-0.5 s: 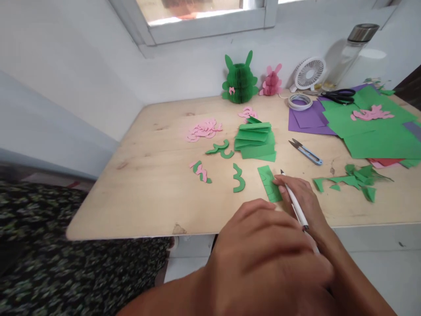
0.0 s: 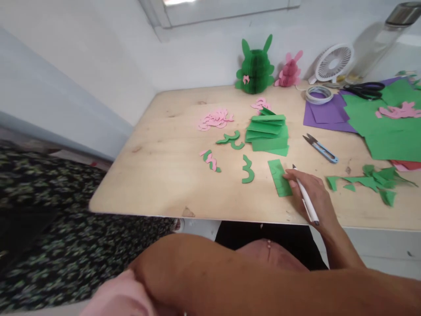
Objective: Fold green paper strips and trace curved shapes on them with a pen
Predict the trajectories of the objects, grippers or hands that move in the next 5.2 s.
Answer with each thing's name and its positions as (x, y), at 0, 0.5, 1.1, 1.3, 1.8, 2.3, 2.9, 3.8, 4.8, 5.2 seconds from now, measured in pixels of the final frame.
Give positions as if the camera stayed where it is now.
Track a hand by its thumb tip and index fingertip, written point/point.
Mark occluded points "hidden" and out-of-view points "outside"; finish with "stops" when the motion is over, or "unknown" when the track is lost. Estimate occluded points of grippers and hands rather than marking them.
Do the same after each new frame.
white pen: (307, 198) (311, 195) (316, 159) (310, 156) (306, 158) (304, 159) (304, 158) (304, 159) (305, 158) (308, 157)
right hand: (290, 183)/(284, 174) (294, 181)/(289, 168) (286, 157)/(287, 157) (283, 156)/(285, 158) (279, 159)/(281, 163) (279, 161)/(281, 163) (279, 161)/(280, 164) (278, 161)/(280, 164) (277, 159)/(280, 163) (281, 155)/(283, 159)

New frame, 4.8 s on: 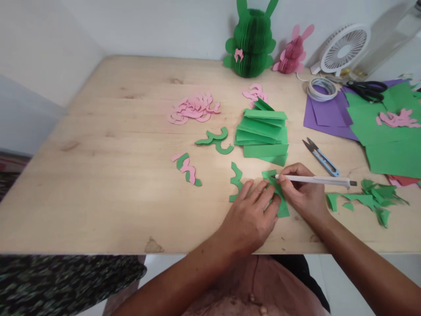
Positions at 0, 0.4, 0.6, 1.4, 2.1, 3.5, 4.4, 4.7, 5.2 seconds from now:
white pen: (314, 180) (320, 179) (321, 177) (329, 174) (327, 175) (334, 184) (345, 212) (341, 214) (339, 215)
green paper strip with traced curves: (276, 193) (276, 193) (276, 193) (276, 193) (278, 192) (284, 196) (277, 190) stops
left hand: (277, 214)/(279, 198) (277, 216)/(279, 200) (277, 216)/(279, 201) (276, 240)/(283, 232) (277, 220)/(280, 215) (275, 238)/(281, 228) (278, 236)/(282, 217) (279, 237)/(282, 216) (279, 235)/(284, 212)
right hand: (279, 175)/(282, 179) (285, 172)/(286, 175) (286, 170)/(288, 173) (294, 172)/(296, 172) (294, 170)/(295, 172) (310, 168)/(295, 161) (305, 199)/(301, 202) (301, 200)/(299, 203) (298, 201)/(297, 206)

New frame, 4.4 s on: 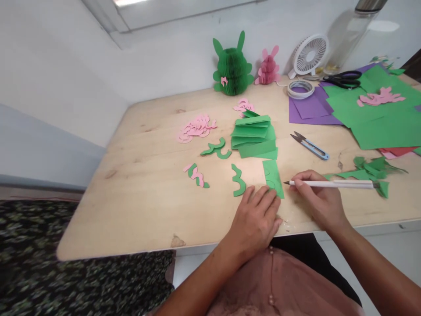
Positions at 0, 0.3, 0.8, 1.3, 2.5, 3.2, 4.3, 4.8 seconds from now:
white pen: (330, 183) (328, 187) (327, 187) (325, 186) stops
right hand: (294, 180)/(294, 184) (292, 182)/(293, 185) (290, 183)/(291, 189) (289, 184)/(290, 190) stops

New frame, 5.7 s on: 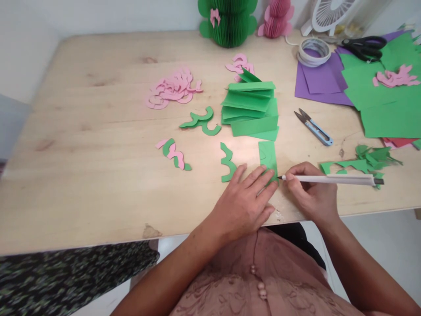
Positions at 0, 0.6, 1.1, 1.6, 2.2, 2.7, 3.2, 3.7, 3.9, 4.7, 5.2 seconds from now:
white pen: (329, 179) (329, 179) (329, 179) (330, 180) (335, 180) (306, 187) (290, 189) (303, 206) (292, 207) (277, 198) (276, 191)
green paper strip with traced curves: (268, 163) (268, 163) (268, 163) (268, 163) (268, 163) (268, 163) (268, 167) (269, 171) (270, 170) (253, 165) (252, 165)
left hand: (273, 206)/(277, 186) (274, 207)/(278, 185) (273, 207)/(278, 185) (273, 206)/(278, 186) (274, 208)/(277, 191) (250, 211)/(258, 201) (224, 201)/(232, 190) (226, 191)/(235, 181) (229, 184)/(236, 180) (231, 192)/(236, 180) (247, 207)/(251, 188)
right hand: (287, 174)/(288, 182) (287, 174)/(288, 181) (287, 173)/(288, 180) (288, 171)/(289, 177) (297, 167)/(294, 166) (293, 170)/(286, 159) (281, 174)/(273, 162) (290, 187)/(284, 174) (281, 192)/(279, 175) (268, 183)/(264, 166) (265, 171)/(258, 156)

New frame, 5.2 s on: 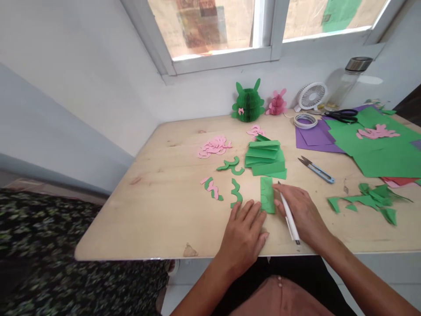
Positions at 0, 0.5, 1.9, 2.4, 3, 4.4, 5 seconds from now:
white pen: (289, 216) (288, 175) (297, 223) (280, 217) (301, 226) (333, 237) (319, 239)
green paper strip with traced curves: (267, 195) (268, 195) (268, 195) (267, 195) (276, 202) (279, 202) (276, 203)
plain folded green paper strip: (268, 169) (268, 170) (262, 230) (260, 228) (260, 222) (300, 203) (288, 204)
left hand: (267, 232)/(268, 215) (268, 230)/(271, 215) (259, 236)/(266, 242) (259, 235)/(268, 227) (253, 231)/(263, 234) (276, 234)/(284, 224) (250, 226)/(258, 219)
right hand: (278, 199)/(271, 187) (284, 167)/(278, 162) (285, 206)/(280, 199) (274, 204)/(271, 196) (288, 210)/(286, 202) (310, 214)/(312, 204) (301, 216)/(302, 204)

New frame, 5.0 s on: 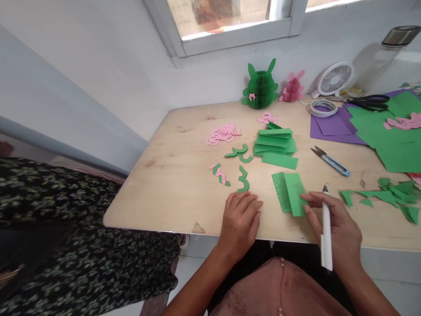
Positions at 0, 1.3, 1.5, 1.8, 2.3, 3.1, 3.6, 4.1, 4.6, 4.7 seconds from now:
white pen: (326, 230) (328, 227) (330, 228) (337, 227) (340, 230) (342, 230) (342, 231) (342, 232) (341, 230) (336, 232)
green paper strip with traced curves: (282, 192) (282, 192) (282, 192) (284, 191) (278, 187) (279, 186) (252, 174) (240, 156) (239, 156) (237, 158)
plain folded green paper strip: (296, 194) (302, 194) (304, 194) (308, 193) (312, 194) (315, 194) (316, 196) (313, 195) (311, 194) (308, 195)
left hand: (256, 212)/(264, 207) (240, 192)/(247, 191) (265, 204)/(267, 196) (293, 214)/(297, 202) (271, 199)/(273, 197) (277, 187)/(271, 183) (251, 173)/(251, 167) (249, 165)/(244, 152) (242, 165)/(242, 160) (240, 178)/(240, 177)
right hand: (308, 206)/(311, 195) (312, 206)/(312, 196) (313, 206)/(315, 195) (317, 205)/(322, 195) (321, 206)/(327, 196) (325, 207)/(330, 197) (325, 208)/(330, 198) (324, 208)/(329, 197) (322, 208)/(327, 196) (317, 208)/(321, 197)

